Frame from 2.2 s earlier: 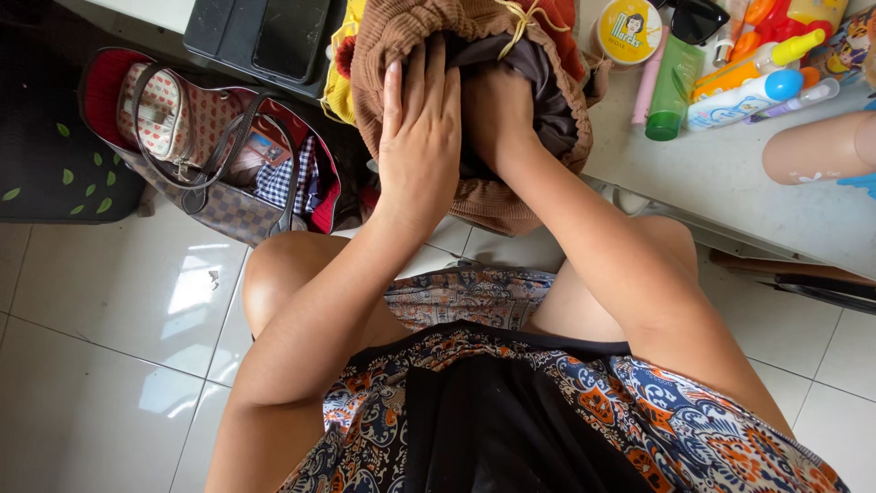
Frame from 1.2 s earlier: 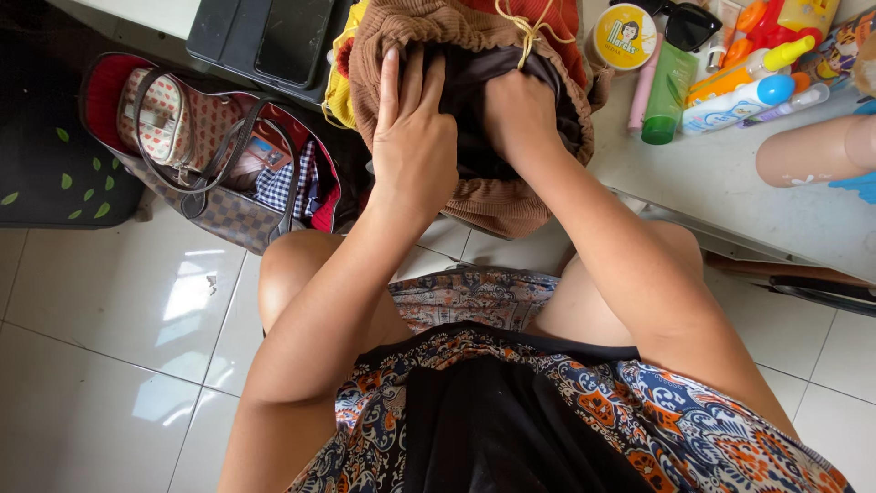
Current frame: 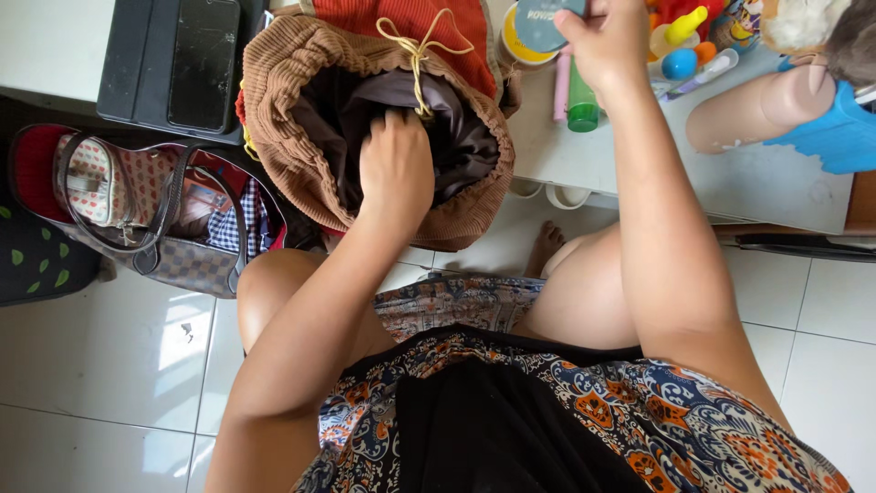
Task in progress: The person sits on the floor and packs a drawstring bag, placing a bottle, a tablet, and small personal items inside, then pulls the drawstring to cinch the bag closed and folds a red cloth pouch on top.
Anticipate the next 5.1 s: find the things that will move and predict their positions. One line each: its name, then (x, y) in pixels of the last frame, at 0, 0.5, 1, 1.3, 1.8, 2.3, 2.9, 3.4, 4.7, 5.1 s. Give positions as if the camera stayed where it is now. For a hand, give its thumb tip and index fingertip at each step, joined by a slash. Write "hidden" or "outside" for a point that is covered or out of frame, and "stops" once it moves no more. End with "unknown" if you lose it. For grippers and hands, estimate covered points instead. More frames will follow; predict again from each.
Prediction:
brown corduroy drawstring backpack: (381, 123) (383, 122) (377, 123) (382, 127) (392, 124) (393, 124) (384, 123) (359, 108) (386, 129) (391, 129)
round teal powder compact: (547, 19) (546, 27) (516, 37) stops
round black cosmetic jar: hidden hidden hidden hidden hidden hidden (461, 97) (533, 1) (535, 19) (535, 19)
left hand: (409, 150)/(410, 136) (450, 144)/(413, 145) (401, 139)/(392, 134) (353, 133)/(365, 121) (344, 82)/(334, 60) (328, 66)/(331, 62) (338, 83)/(339, 58) (394, 109)/(387, 82) (323, 108)/(325, 85) (318, 111)/(330, 84)
right hand: (559, 16)/(566, 8) (554, 29)/(575, 6) (442, 90)/(438, 80) (395, 132)/(389, 126) (381, 97)/(387, 90) (387, 112)/(376, 99) (465, 115)/(462, 89) outside (399, 129)/(399, 130) (388, 145)/(384, 137)

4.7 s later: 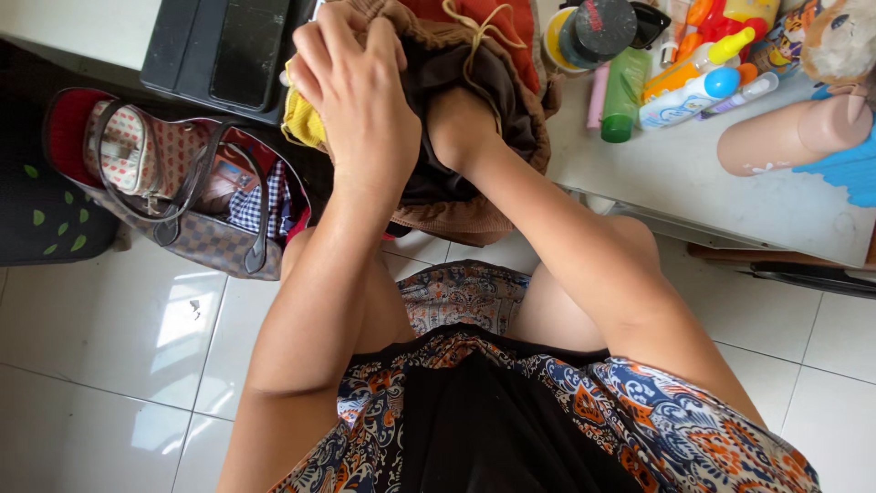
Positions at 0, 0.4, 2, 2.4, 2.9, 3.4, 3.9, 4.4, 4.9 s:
brown corduroy drawstring backpack: (431, 116) (435, 117) (441, 107) (442, 96) (456, 113) (472, 112) (488, 112) (498, 100) (543, 89)
tablet in black case: (216, 55) (216, 55) (216, 55) (216, 55) (216, 55) (269, 65) (284, 59) (310, 27) (309, 35)
black smartphone: (248, 51) (248, 51) (248, 51) (248, 51) (248, 51) (287, 55) (278, 71) (338, 31) (345, 34)
left hand: (381, 89)/(389, 65) (375, 91)/(393, 65) (429, 31)/outside (472, 54)/outside outside (261, 22)/(202, 18) (233, 93)/(257, 99) (345, 79)/(357, 93) (407, 93)/outside
right hand: (438, 118)/(437, 119) (423, 134)/(419, 125) (460, 80)/(516, 26) (485, 82)/(521, 47) outside/(526, 11) unknown

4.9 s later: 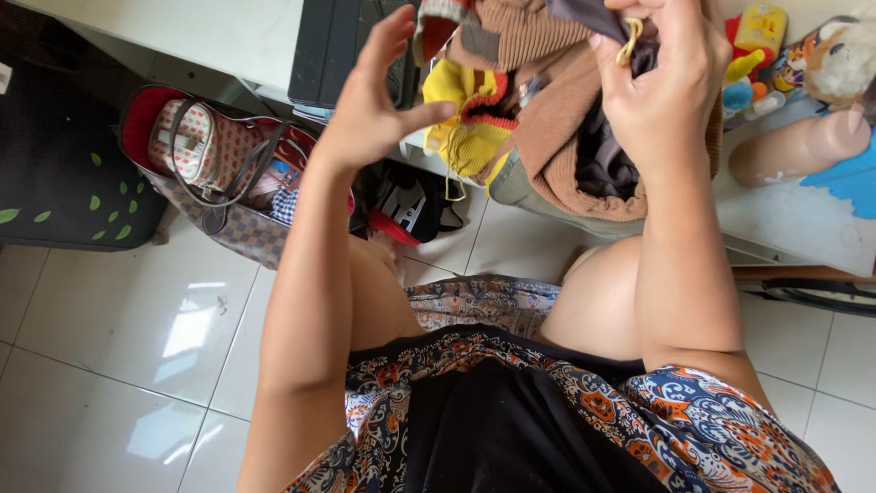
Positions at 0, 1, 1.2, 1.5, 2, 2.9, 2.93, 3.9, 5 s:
brown corduroy drawstring backpack: (561, 116) (466, 174) (450, 186) (457, 205) (458, 207) (482, 192) stops
thin teal makeup brush: hidden hidden hidden hidden (494, 202) (597, 60) (586, 62) (610, 78) (564, 96)
left hand: (434, 114)/(405, 28) (462, 133)/(446, 103) (449, 145)/(445, 129) (458, 178)/(458, 163) (478, 167)/(477, 158) (482, 147)/(467, 136) (483, 148)/(468, 137) (489, 138)/(479, 126) (495, 152)/(480, 129)
right hand: (615, 45)/(638, 16) (508, 102)/(543, 81) (487, 151)/(506, 131) (474, 232)/(473, 213) (496, 210)/(495, 198) (622, 86)/(639, 93) (610, 89)/(625, 96) (601, 115)/(614, 118) (504, 224)/(497, 188)

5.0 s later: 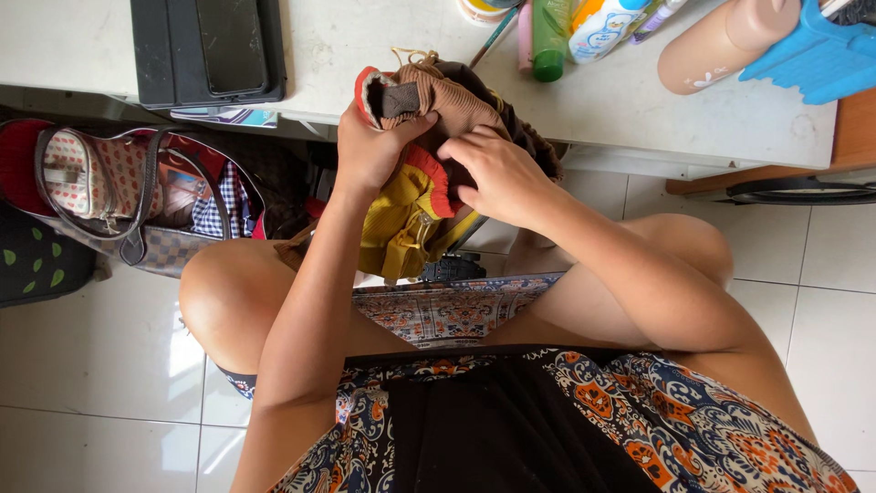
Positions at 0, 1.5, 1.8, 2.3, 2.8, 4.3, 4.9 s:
brown corduroy drawstring backpack: (435, 164) (422, 167) (428, 167) (439, 165) (441, 167) (417, 177) (369, 141)
pink and mint makeup brush: hidden (470, 163) (541, 78) (588, 25) (528, 39) (506, 59) hidden
left hand: (431, 117)/(411, 94) (436, 128)/(417, 96) (434, 126)/(412, 93) (436, 126)/(414, 93) (442, 123)/(415, 97) (460, 150)/(433, 95) (262, 123)/(259, 72)
right hand: (463, 191)/(446, 155) (467, 184)/(469, 166) (566, 53)/(567, 38) (574, 19)/(593, 4) (548, 63)/(531, 27) (427, 234)/(432, 235) (512, 170)/(495, 90)

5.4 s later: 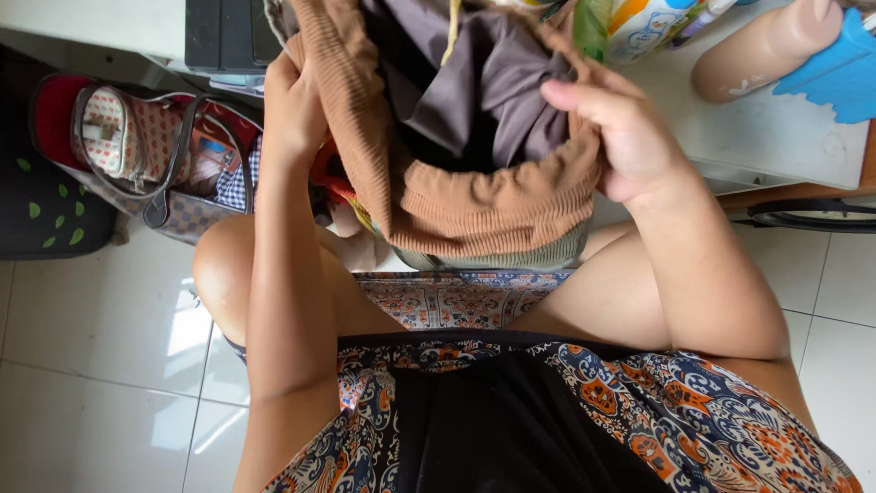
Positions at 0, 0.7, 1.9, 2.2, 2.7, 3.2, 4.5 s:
brown corduroy drawstring backpack: (445, 137) (467, 122) (452, 132) (452, 134) (452, 141) (455, 144) (505, 141)
left hand: (320, 40)/(338, 49) (360, 52)/(360, 12) (367, 54)/(366, 31) (373, 58)/(375, 31) (379, 78)/(365, 43) (398, 136)/(355, 54) outside
right hand: (562, 86)/(536, 40) (568, 92)/(579, 14) (610, 36)/(615, 49) (521, 57)/(528, 15) (466, 76)/(505, 93) outside/(567, 17) outside

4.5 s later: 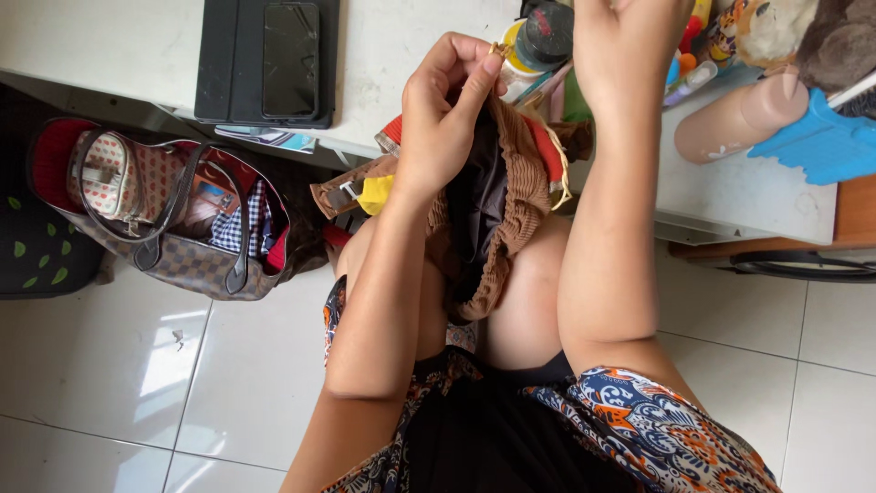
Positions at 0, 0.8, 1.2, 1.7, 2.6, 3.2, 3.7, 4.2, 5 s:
brown corduroy drawstring backpack: (479, 199) (454, 201) (454, 198) (455, 208) (475, 215) (478, 224) (455, 181) (434, 140) (430, 143)
left hand: (495, 59)/(496, 63) (438, 62)/(439, 68) (434, 59)/(435, 64) (462, 82)/(453, 84) (500, 146)/(487, 137) (487, 151)/(478, 141) unknown
right hand: outside/(613, 4) outside outside (447, 62)/(488, 97) (542, 55)/(581, 84) (577, 54)/(594, 79) (451, 268)/(451, 192) (452, 200)/(476, 162) (440, 102)/(474, 61)

